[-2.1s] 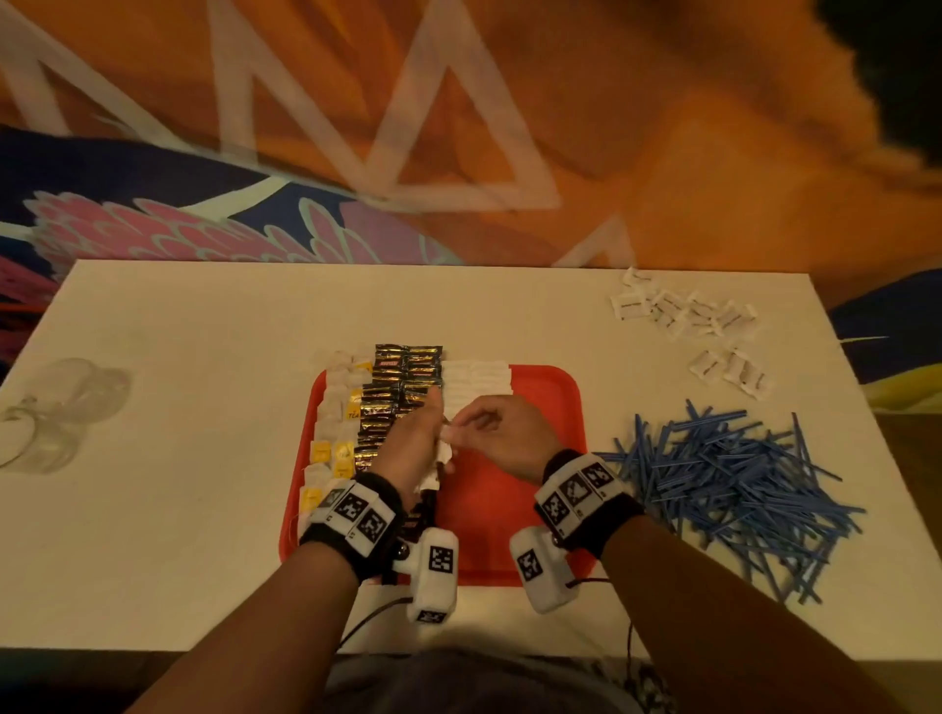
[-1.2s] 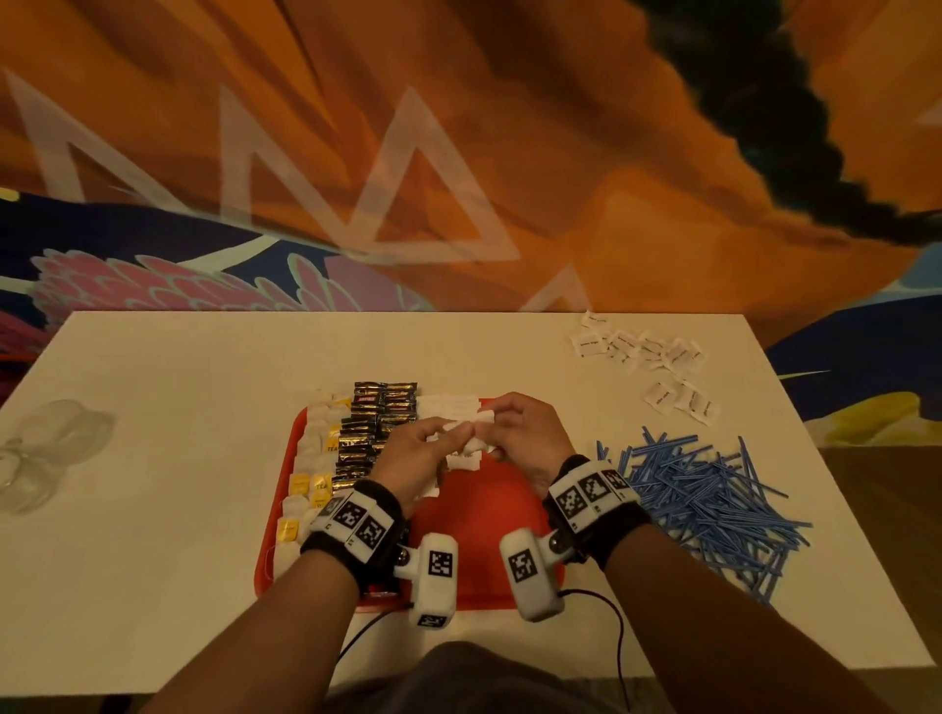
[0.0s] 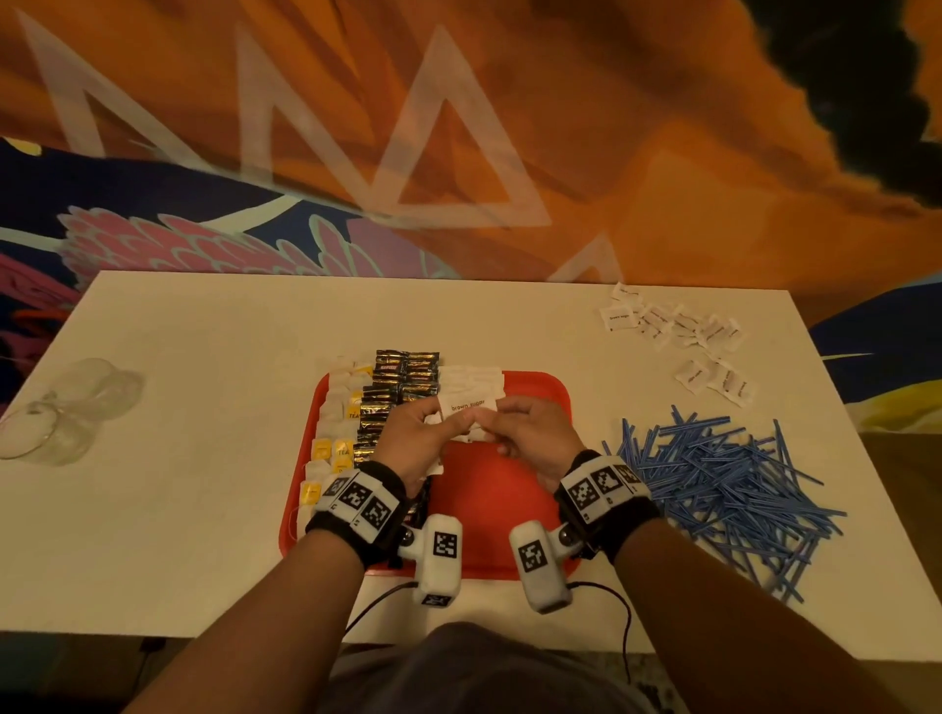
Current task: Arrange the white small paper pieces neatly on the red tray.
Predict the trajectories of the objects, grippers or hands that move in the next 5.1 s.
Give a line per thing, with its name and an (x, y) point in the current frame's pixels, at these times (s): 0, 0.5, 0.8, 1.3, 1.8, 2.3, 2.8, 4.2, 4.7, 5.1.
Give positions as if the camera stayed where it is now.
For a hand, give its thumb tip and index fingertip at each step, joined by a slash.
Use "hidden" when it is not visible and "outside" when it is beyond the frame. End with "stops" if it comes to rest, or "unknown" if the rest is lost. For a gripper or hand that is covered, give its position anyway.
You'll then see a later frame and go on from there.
white sugar packet: (467, 411) (461, 426) (452, 436) (463, 437) (455, 434) (454, 432) hidden hidden hidden hidden
white sugar packet: hidden hidden hidden hidden hidden hidden (480, 423) (498, 393) (480, 401) (474, 420)
left hand: (469, 411)/(470, 413) (445, 401)/(450, 414) (430, 404)/(439, 422) (369, 435)/(378, 449) (340, 441)/(353, 456) (346, 427)/(367, 449) (425, 376)/(464, 423) (482, 389)/(476, 381) (468, 396)/(477, 376) (460, 408)/(470, 385)
right hand: (477, 409)/(485, 410) (460, 417)/(462, 417) (457, 441)/(467, 438) (466, 441)/(477, 437) (455, 433)/(462, 431) (457, 430)/(454, 411) (450, 441)/(446, 424) (522, 388)/(515, 385) (495, 401)/(489, 380) (485, 414)/(494, 410)

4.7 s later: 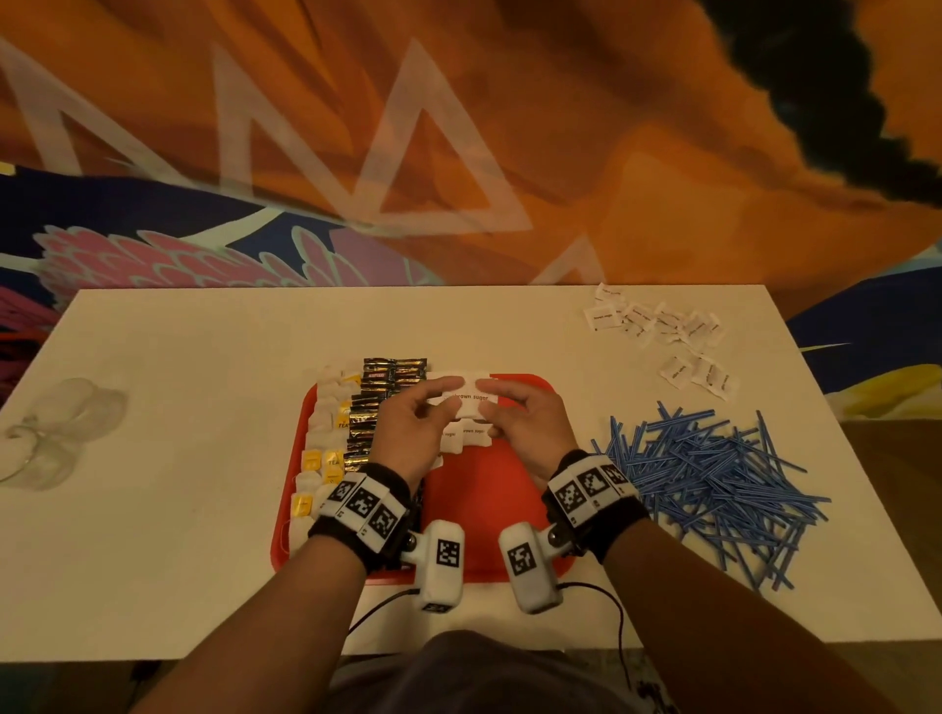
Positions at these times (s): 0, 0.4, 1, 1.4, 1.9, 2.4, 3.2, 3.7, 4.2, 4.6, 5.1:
white sugar packet: (468, 403) (464, 423) (473, 443) stops
white sugar packet: hidden hidden hidden hidden hidden (393, 469) (491, 391) (498, 400) (483, 404) (477, 413) (453, 443)
left hand: (456, 400)/(464, 379) (448, 411)/(457, 388) (371, 443)/(381, 426) (360, 449)/(368, 429) (355, 453)/(361, 436) (389, 418)/(401, 407) (481, 384)/(482, 390) (489, 395)/(495, 389) (474, 407)/(465, 388) (460, 410)/(457, 399) (438, 433)/(448, 408)
right hand: (482, 403)/(476, 383) (474, 417)/(483, 412) (480, 440)/(488, 437) (483, 445)/(496, 441) (468, 449)/(467, 433) (451, 431)/(458, 424) (498, 396)/(499, 393) (506, 387)/(503, 388) (498, 399)/(498, 398) (485, 391)/(482, 399) (463, 437)/(470, 440)

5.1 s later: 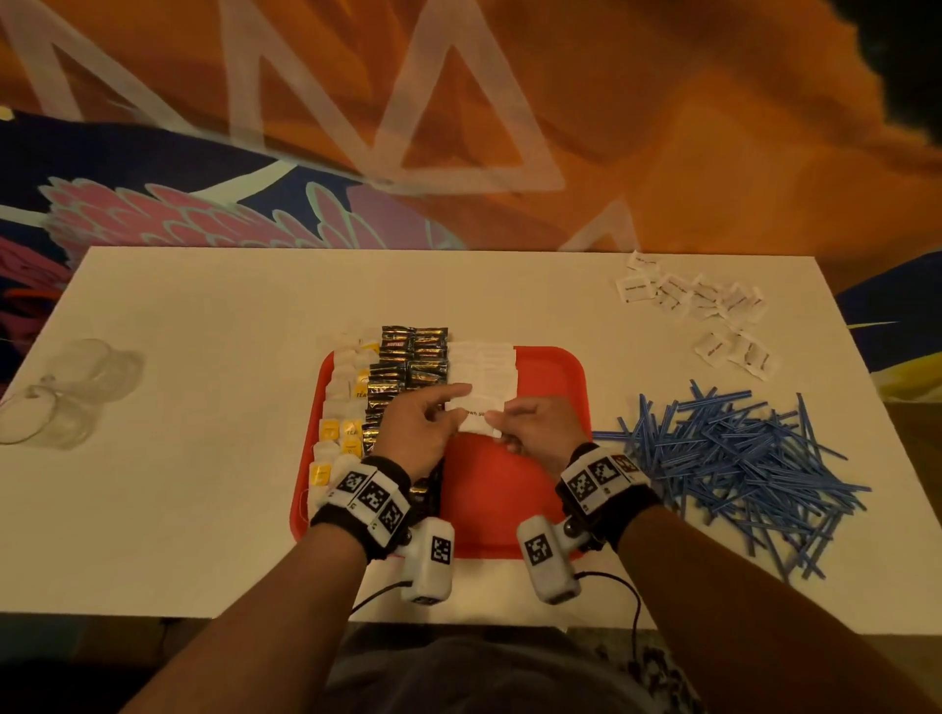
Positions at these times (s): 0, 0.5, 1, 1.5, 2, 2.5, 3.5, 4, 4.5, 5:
white sugar packet: (478, 421) (466, 420) (460, 415) (455, 419) (474, 420) hidden hidden hidden hidden hidden
bunch of white sugar packets: (651, 284) (651, 284) (651, 284) (651, 284) (651, 284) (651, 284) (654, 312) (606, 374) (473, 420) (411, 423)
left hand: (462, 409)/(472, 384) (372, 429)/(386, 406) (346, 437)/(355, 417) (344, 438)/(355, 419) (476, 388)/(486, 384) (665, 337)/(650, 315) (651, 318)/(646, 317) (604, 383)/(623, 351) (479, 370)/(493, 393) (419, 400)/(431, 402)
right hand: (487, 414)/(494, 416) (479, 417)/(488, 416) (470, 417)/(479, 416) (464, 419)/(452, 404) (552, 441)/(549, 438) (680, 459)/(670, 454) (700, 441)/(697, 436) (604, 389)/(617, 373) (467, 436)/(467, 419) (431, 438)/(426, 426)

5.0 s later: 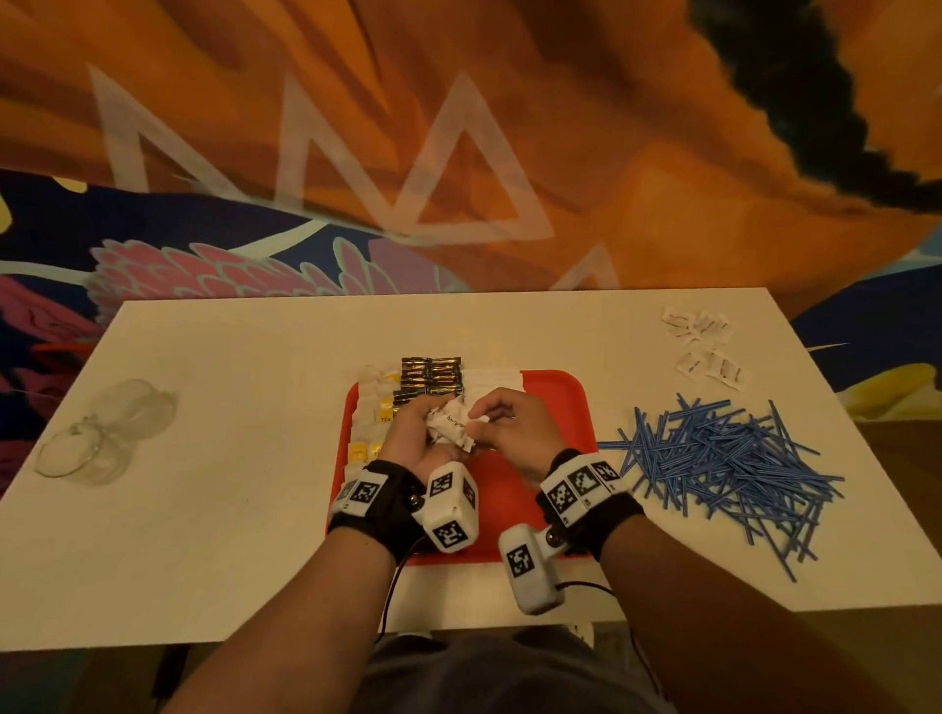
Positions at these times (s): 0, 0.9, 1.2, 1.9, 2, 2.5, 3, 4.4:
bunch of white sugar packets: (449, 424) (484, 457) (492, 446) (497, 436) (492, 433) (479, 417) (471, 418) hidden
white sugar packet: hidden (525, 441) (560, 456) (571, 436) (562, 429) (520, 402) (511, 400) (511, 431)
left hand: (455, 404)/(467, 403) (508, 412)/(506, 438) (489, 451)/(483, 448) (500, 433)/(489, 441) (505, 427)/(487, 437) (512, 400)/(505, 408) (500, 395)/(494, 394) (412, 427)/(415, 431)
right hand: (468, 434)/(467, 420) (536, 443)/(534, 427) (567, 465)/(561, 449) (579, 447)/(571, 429) (572, 440)/(564, 422) (529, 409)/(523, 391) (518, 387)/(519, 380) (513, 431)/(518, 421)

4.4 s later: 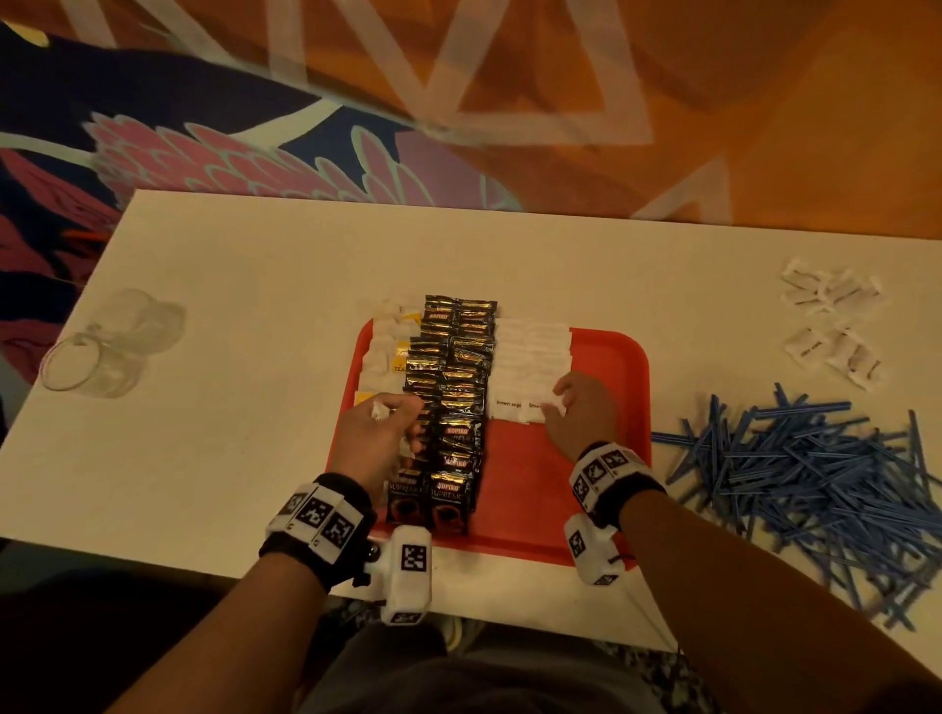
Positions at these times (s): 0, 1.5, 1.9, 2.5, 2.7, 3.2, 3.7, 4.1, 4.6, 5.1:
bunch of white sugar packets: hidden (544, 433) (541, 416) (543, 429) (538, 425) hidden hidden hidden hidden (433, 450)
white sugar packet: (545, 408) (560, 432) stops
white sugar packet: hidden (580, 359) (582, 353) (583, 377) (577, 388) (546, 394) (523, 416) (507, 412) stops
left hand: (418, 399)/(421, 403) (559, 340)/(586, 399) (570, 348)/(573, 363) (580, 373)/(579, 374) (565, 356)/(569, 371) (521, 356)/(528, 386) (422, 392)/(437, 414) (374, 400)/(388, 419) (371, 404)/(386, 424) (397, 368)/(456, 408)
right hand: (547, 405)/(555, 395) (597, 346)/(604, 352) (597, 355)/(609, 362) (613, 346)/(589, 358) (586, 374)/(586, 383) (566, 403)/(568, 402) (537, 423)/(542, 419) (517, 411)/(528, 420) (505, 413)/(498, 402) (488, 408)/(484, 400)

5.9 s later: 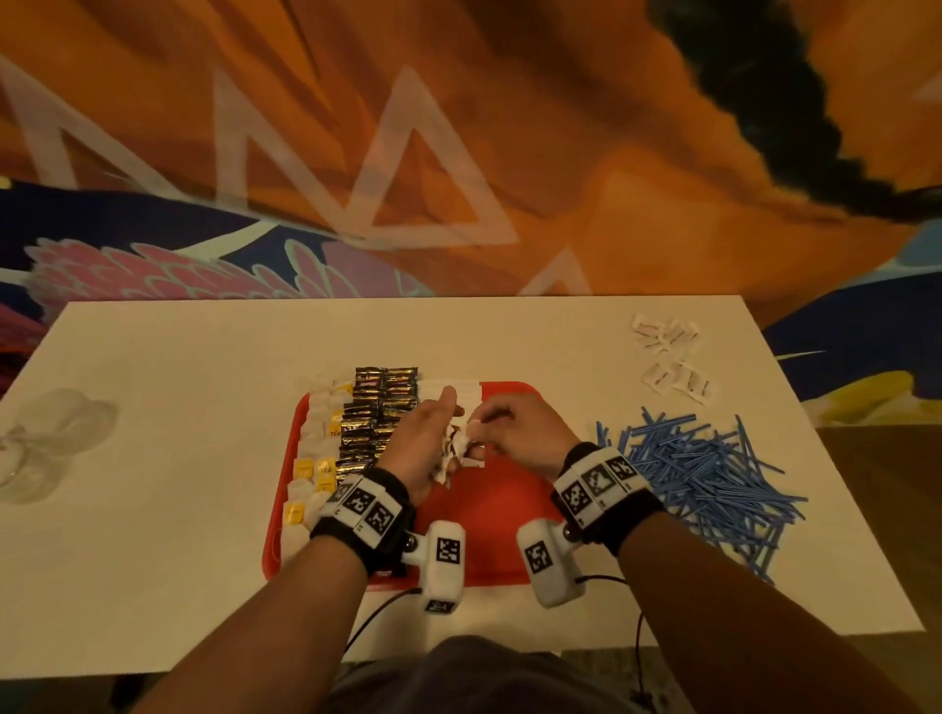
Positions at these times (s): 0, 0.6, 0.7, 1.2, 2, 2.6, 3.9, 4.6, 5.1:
bunch of white sugar packets: (453, 449) (446, 460) (447, 460) (446, 462) (444, 464) hidden (378, 479) (452, 457) (456, 453)
white sugar packet: (464, 437) (483, 402) (486, 397) (475, 410) (484, 425) (478, 460) (459, 459) hidden hidden
left hand: (450, 386)/(468, 413) (469, 390)/(475, 404) (468, 390)/(477, 411) (461, 383)/(464, 386) (470, 407)/(471, 411) (410, 435)/(418, 449) (361, 434)/(390, 456) (441, 390)/(479, 439) (440, 383)/(484, 430)
right hand: (467, 428)/(469, 429) (492, 384)/(503, 396) (494, 376)/(504, 391) (480, 393)/(495, 399) (488, 394)/(480, 403) (487, 457)/(494, 460) (456, 456)/(451, 445) (466, 435)/(467, 439) (473, 422)/(475, 423)

